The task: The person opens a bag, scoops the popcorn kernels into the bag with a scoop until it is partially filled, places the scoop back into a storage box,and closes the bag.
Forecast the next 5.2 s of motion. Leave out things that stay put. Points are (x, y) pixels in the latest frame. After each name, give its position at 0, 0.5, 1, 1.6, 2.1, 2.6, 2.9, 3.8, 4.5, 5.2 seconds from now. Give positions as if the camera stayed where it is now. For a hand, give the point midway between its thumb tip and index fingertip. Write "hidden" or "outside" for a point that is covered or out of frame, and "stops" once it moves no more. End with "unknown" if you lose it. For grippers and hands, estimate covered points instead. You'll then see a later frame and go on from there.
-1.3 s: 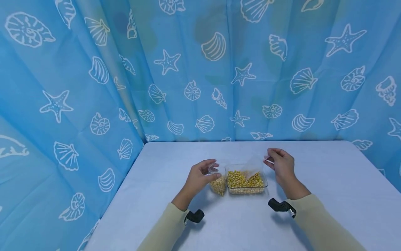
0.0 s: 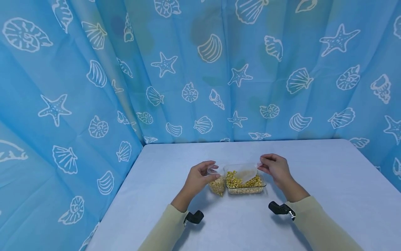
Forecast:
translucent plastic scoop: (247, 173) (245, 174) (244, 173) (245, 171) (247, 169) (248, 163) (245, 160) (236, 156) (233, 156) (231, 158)
right hand: (262, 156) (259, 159) (260, 159) (266, 159) (267, 155) (268, 149) (266, 145) (256, 141) (252, 139) (250, 139)

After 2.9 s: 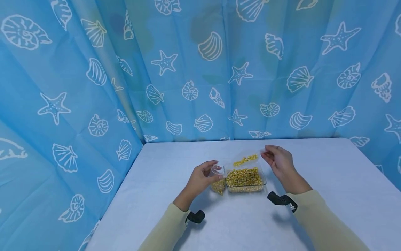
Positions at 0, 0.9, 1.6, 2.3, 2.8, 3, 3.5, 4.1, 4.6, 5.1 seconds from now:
translucent plastic scoop: (246, 159) (237, 155) (233, 155) (231, 156) stops
right hand: (266, 144) (256, 140) (252, 138) (250, 137) (249, 137) (249, 137) stops

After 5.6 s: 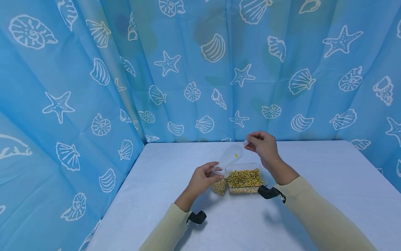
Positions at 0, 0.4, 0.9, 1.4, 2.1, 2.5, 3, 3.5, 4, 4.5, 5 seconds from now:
translucent plastic scoop: (232, 155) (230, 157) (232, 157) (245, 154) (253, 165) (253, 172) stops
left hand: (224, 167) (224, 167) (224, 167) (222, 164) (220, 159) (222, 160) (224, 160) (222, 158) (220, 157) (213, 160) (209, 166)
right hand: (248, 135) (246, 136) (249, 135) (263, 137) (272, 147) (269, 155) (272, 152) (246, 164) (229, 178) (230, 173) (231, 173)

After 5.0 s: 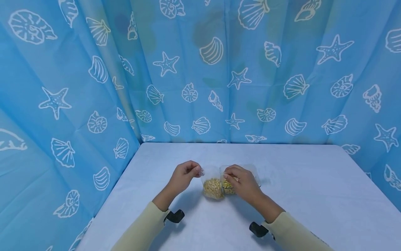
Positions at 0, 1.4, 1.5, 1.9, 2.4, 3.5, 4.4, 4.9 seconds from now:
small clear zip bag of popcorn kernels: (213, 186) (223, 197) stops
left hand: (204, 166) (214, 180) (214, 179) (217, 180) (217, 181) (220, 183) (222, 182) (226, 182)
right hand: (226, 173) (235, 183) (234, 182) (235, 182) (236, 182) (230, 182) stops

